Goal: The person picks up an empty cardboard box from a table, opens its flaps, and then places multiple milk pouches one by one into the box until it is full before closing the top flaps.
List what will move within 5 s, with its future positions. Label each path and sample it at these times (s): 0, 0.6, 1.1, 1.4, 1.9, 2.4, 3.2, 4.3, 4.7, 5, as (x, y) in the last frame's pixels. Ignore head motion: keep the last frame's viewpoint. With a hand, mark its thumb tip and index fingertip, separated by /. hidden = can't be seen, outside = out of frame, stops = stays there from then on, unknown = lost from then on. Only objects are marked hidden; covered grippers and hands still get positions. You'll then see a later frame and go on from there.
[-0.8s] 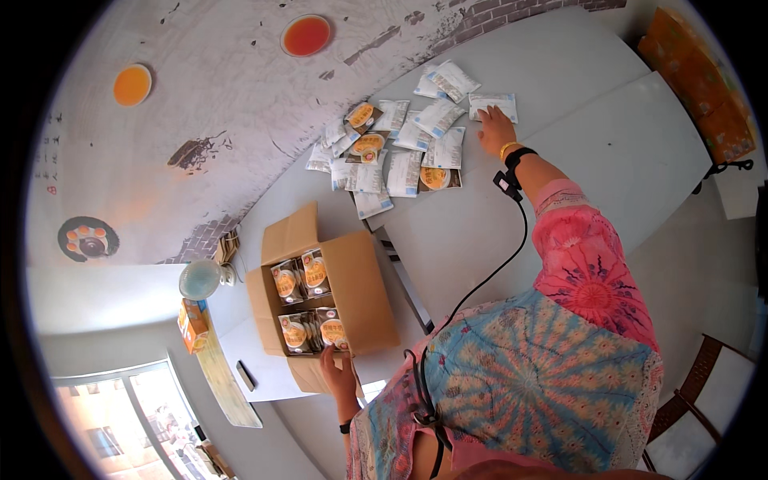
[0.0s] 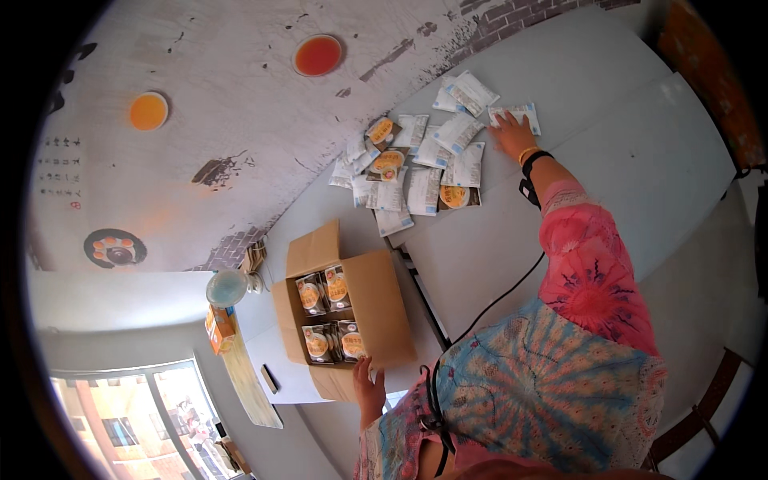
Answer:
brown and white milk pouch: (515, 119) (528, 113) (505, 170) (455, 257) (400, 340) (353, 331) (368, 323) (361, 330) stops
brown and white milk pouch: (457, 196) (457, 196) (457, 196) (457, 196) (457, 196) (457, 196) (457, 196) (471, 189) (454, 222) (375, 276)
left hand: (380, 370)/(369, 358) (383, 378)/(371, 366) (379, 360)/(370, 346) (382, 351)/(374, 336) (391, 355)/(383, 330) (349, 338)/(340, 320) (365, 331)/(347, 314) (362, 342)/(340, 331) (353, 334)/(332, 322) (340, 312)/(338, 299)
right hand: (503, 136)/(496, 124) (510, 114)/(505, 105) (523, 136)/(513, 142) (475, 225)/(462, 230) (409, 315)/(403, 317) (404, 335)/(400, 332) (454, 266)/(450, 267) (499, 191)/(496, 191) (486, 213)/(481, 210) (393, 250)/(389, 252)

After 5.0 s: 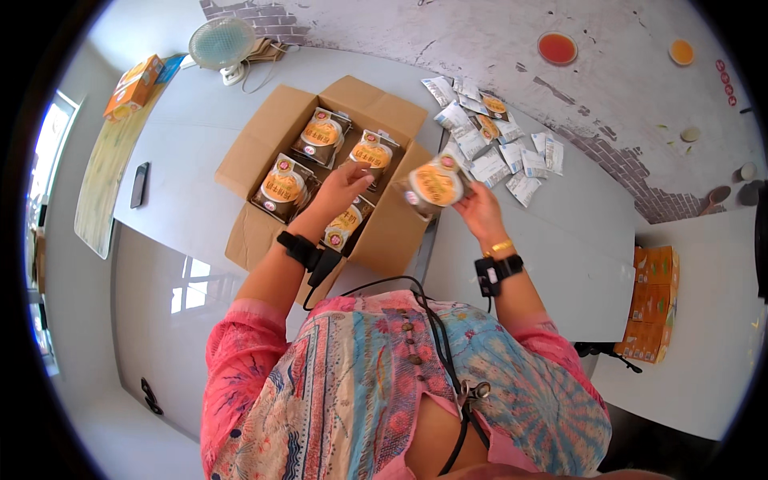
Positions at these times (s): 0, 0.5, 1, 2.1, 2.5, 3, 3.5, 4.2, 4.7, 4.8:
orange cardboard box: (332, 178) (332, 178) (332, 178) (332, 178) (332, 178) (332, 178) (322, 189) (339, 181) stops
brown and white milk pouch: (434, 185) (377, 157) (374, 162) stops
brown and white milk pouch: (486, 126) (486, 126) (483, 131) (401, 121) (324, 131) (328, 129) (320, 134) stops
left hand: (369, 182)/(368, 168) (364, 160)/(367, 151) (360, 165)/(355, 154) (321, 185)/(310, 164) (234, 268)/(222, 257) (274, 284)/(274, 272) (270, 276)/(271, 264) (351, 268)/(349, 231) unknown
right hand: (474, 183)/(466, 181) (455, 142)/(450, 143) (489, 141)/(484, 147) (415, 134)/(417, 120) (329, 142)/(341, 118) (335, 134)/(339, 129) (371, 143)/(369, 138) (450, 151)/(443, 145) (444, 111)/(426, 118) (446, 109)/(422, 115)

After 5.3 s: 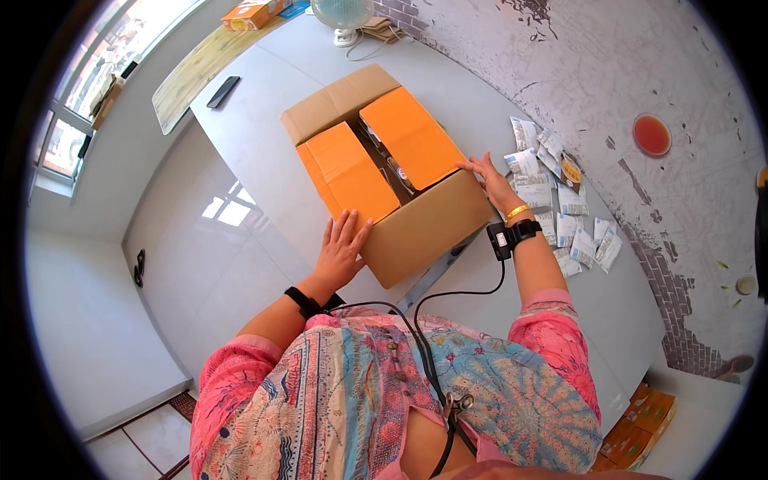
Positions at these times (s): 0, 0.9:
orange cardboard box: (384, 168) (370, 158)
left hand: (364, 260)/(370, 222) (335, 206)/(303, 177)
right hand: (489, 153)/(460, 164) (460, 182)/(471, 175)

